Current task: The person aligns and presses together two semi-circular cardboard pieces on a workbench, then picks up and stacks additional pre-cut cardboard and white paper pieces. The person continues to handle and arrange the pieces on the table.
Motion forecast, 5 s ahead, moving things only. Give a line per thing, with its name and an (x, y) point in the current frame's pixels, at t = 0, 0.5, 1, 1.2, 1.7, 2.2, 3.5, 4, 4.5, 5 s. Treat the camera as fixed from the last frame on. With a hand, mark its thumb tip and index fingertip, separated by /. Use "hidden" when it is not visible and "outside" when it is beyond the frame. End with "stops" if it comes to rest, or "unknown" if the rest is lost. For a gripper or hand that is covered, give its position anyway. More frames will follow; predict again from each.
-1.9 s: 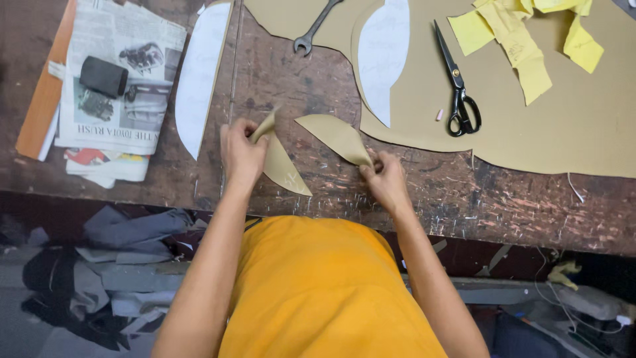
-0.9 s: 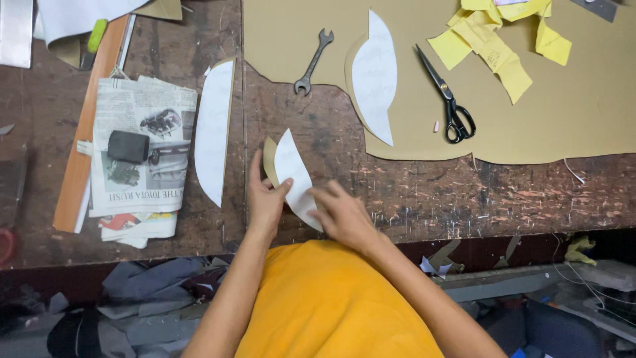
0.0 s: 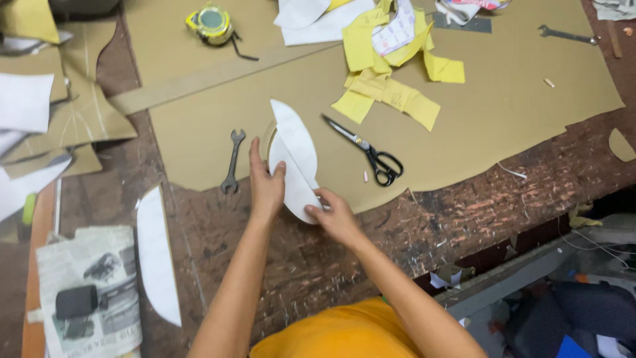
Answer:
tan half-moon piece with white back: hidden hidden hidden hidden hidden hidden (310, 241) (307, 217) (369, 211) (383, 226)
tan half-moon piece with white back: (291, 174) (294, 147) (288, 127) (293, 124) (335, 180) (323, 206) (351, 226) (378, 210) (388, 213) (397, 217)
tan half-moon piece with white back: (290, 158) (290, 158) (290, 158) (290, 158) (290, 158) (290, 158) (290, 158) (290, 158) (290, 158) (314, 220)
left hand: (281, 165)/(254, 141) (295, 156)/(277, 147) (299, 135)/(266, 121) (307, 133)/(285, 127) (355, 186)/(315, 155) (326, 206)/(300, 197) (274, 251)/(254, 239) (306, 230)/(300, 222) (390, 218)/(381, 205) (316, 238)/(292, 226)
right hand: (307, 208)/(312, 192) (309, 195)/(322, 170) (321, 192)/(325, 171) (325, 190)/(327, 171) (345, 183)/(335, 179) (323, 200)/(310, 185) (348, 212)/(348, 199) (383, 209)/(376, 208) (388, 207)/(386, 194) (399, 214)/(398, 192)

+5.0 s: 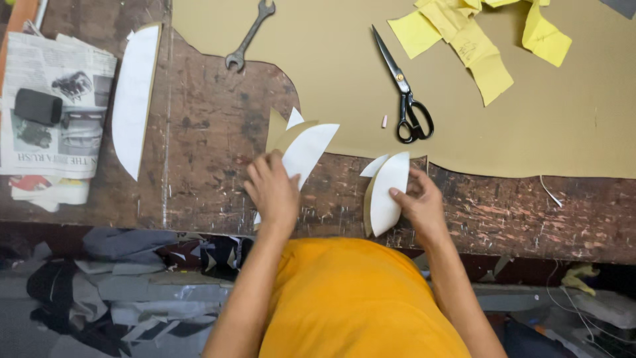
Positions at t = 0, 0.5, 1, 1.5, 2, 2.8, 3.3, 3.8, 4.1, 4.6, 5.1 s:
tan half-moon piece with white back: (371, 194) (405, 185) (407, 187) (415, 188) (414, 185) hidden hidden hidden (392, 172) hidden hidden
tan half-moon piece with white back: (389, 192) (425, 185) (430, 187) (440, 187) (434, 185) hidden hidden hidden (412, 168) (382, 177) (391, 175)
tan half-moon piece with white back: (306, 157) (319, 156) (354, 205) (343, 204) (351, 200) (295, 110) (289, 106) (320, 135) (333, 167) (369, 151) hidden
tan half-moon piece with white back: (288, 140) (288, 140) (288, 140) (288, 140) (288, 140) hidden hidden hidden (314, 221) (371, 166) (385, 180)
left hand: (298, 174)/(279, 151) (290, 175)/(299, 154) (341, 225)/(352, 212) (258, 218)/(256, 205) (348, 221)/(355, 211) (301, 136)/(274, 107) (292, 118)/(262, 101) (311, 144)/(297, 122) (332, 173)/(318, 143) (352, 158)/(348, 129) (371, 151)/(369, 136)
right hand: (391, 189)/(403, 168) (430, 183)/(438, 165) (436, 183)/(443, 168) (446, 186)/(455, 170) (442, 184)/(455, 163) (336, 120)/(340, 96) unknown

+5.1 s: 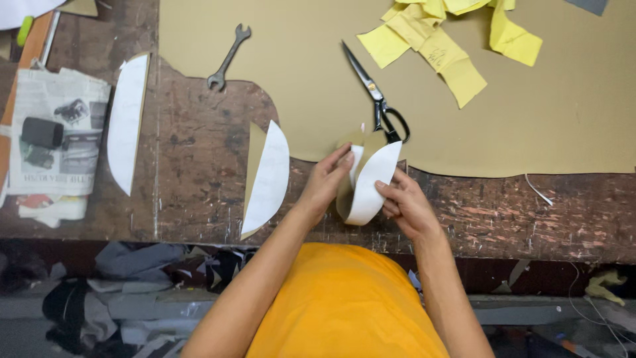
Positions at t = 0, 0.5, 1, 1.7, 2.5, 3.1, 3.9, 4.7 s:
tan half-moon piece with white back: (374, 183) (372, 188) (381, 192) (385, 189) (393, 188) (374, 203) (393, 232) (395, 227)
tan half-moon piece with white back: hidden hidden hidden hidden hidden (349, 175) (294, 147) (301, 169)
tan half-moon piece with white back: (347, 184) hidden hidden hidden (332, 170) (338, 162) (270, 124) (283, 150)
tan half-moon piece with white back: (268, 179) (275, 163) (271, 170) (270, 179) stops
left hand: (351, 161)/(352, 146) (298, 187)/(280, 167) (258, 179)/(259, 178) (246, 187)/(247, 185) (332, 167)/(341, 162) (348, 174)/(353, 169) (286, 148)/(286, 143) (291, 170)/(293, 162)
right hand: (379, 185)/(375, 172) (376, 179)/(375, 176) (385, 182)/(384, 182) (389, 184)/(386, 180) (399, 187)/(393, 181) (380, 206)/(373, 198) (404, 233)/(396, 226) (405, 217)/(407, 213)

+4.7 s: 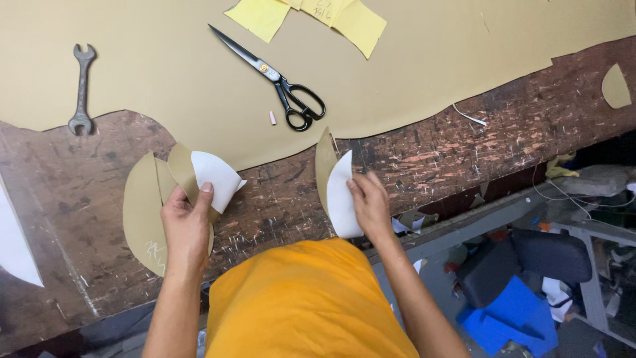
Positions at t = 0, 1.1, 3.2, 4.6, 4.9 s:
tan half-moon piece with white back: (342, 196) (341, 185) hidden (378, 87) (345, 99)
tan half-moon piece with white back: (217, 179) (233, 188) hidden hidden hidden
tan half-moon piece with white back: (183, 169) (198, 178) hidden hidden hidden
left hand: (207, 184)/(207, 173) (222, 192)/(223, 182) (339, 262)/(337, 241) (388, 125)/(363, 104) (365, 138)/(345, 113)

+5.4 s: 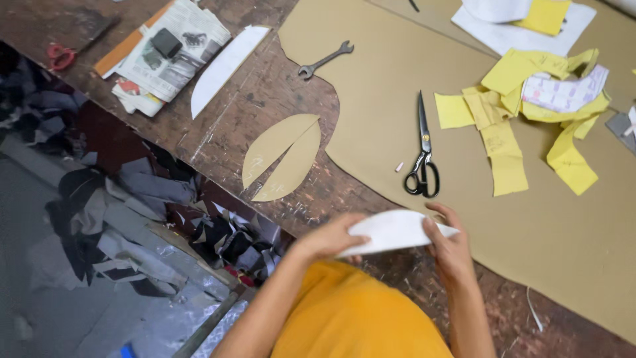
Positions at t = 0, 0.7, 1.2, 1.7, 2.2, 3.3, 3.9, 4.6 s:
tan half-moon piece with white back: (397, 232) (385, 254) (358, 224) (316, 134) (356, 152) (393, 124) stops
tan half-moon piece with white back: (293, 165) (281, 164) (304, 147) hidden hidden hidden hidden hidden
tan half-moon piece with white back: (271, 145) (274, 151) (303, 143) hidden hidden hidden hidden hidden
long curved tan and white piece: (226, 70) (226, 70) (226, 70) (226, 70) (226, 70) (294, 113) (287, 125) (287, 131)
left hand: (370, 243)/(376, 228) (257, 166)/(253, 159) (278, 161)/(275, 155) (288, 111)/(301, 111) (327, 115)/(333, 115) (265, 130)/(268, 120) (205, 111)/(212, 102) (220, 117)/(221, 100)
right hand: (431, 229)/(433, 217) (397, 242)/(413, 237) (343, 194)/(354, 195) (292, 117)/(294, 118) (342, 131)/(346, 127) (330, 169)/(337, 160) (282, 175)/(296, 157) (293, 181)/(304, 176)

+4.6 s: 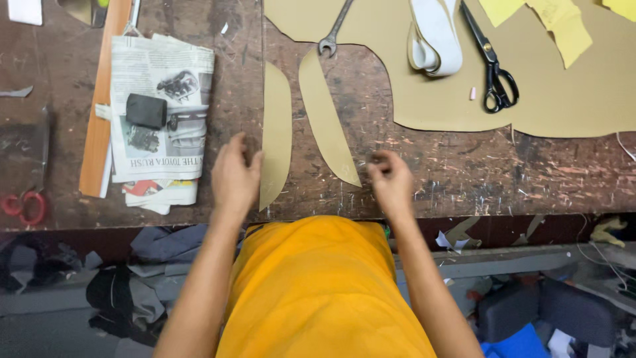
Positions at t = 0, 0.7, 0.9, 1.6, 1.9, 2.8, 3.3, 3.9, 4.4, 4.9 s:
tan half-moon piece with white back: (437, 38) (437, 38) (437, 38) (437, 38) (437, 38) (437, 38) (437, 38) (435, 50) (448, 101) (415, 135)
long curved tan and white piece: (325, 117) (328, 139) (330, 138) (351, 154) (418, 158) outside outside stops
long curved tan and white piece: (276, 134) (275, 145) (281, 161) (322, 134) (398, 162) outside outside outside outside hidden
left hand: (261, 153)/(245, 132) (289, 158)/(272, 134) (286, 159)/(275, 146) (343, 158)/(337, 141) (421, 166)/(412, 143) outside (368, 8)/outside (452, 66)/(407, 46) (459, 66)/(412, 30) (379, 132)/(370, 112)
right hand: (371, 167)/(377, 154) (338, 165)/(349, 149) (343, 158)/(348, 143) (381, 161)/(375, 158) (440, 140)/(429, 134) (485, 78)/(473, 75) (466, 63)/(462, 63) (449, 73)/(449, 62) (462, 114)/(448, 117) (450, 145)/(455, 125)

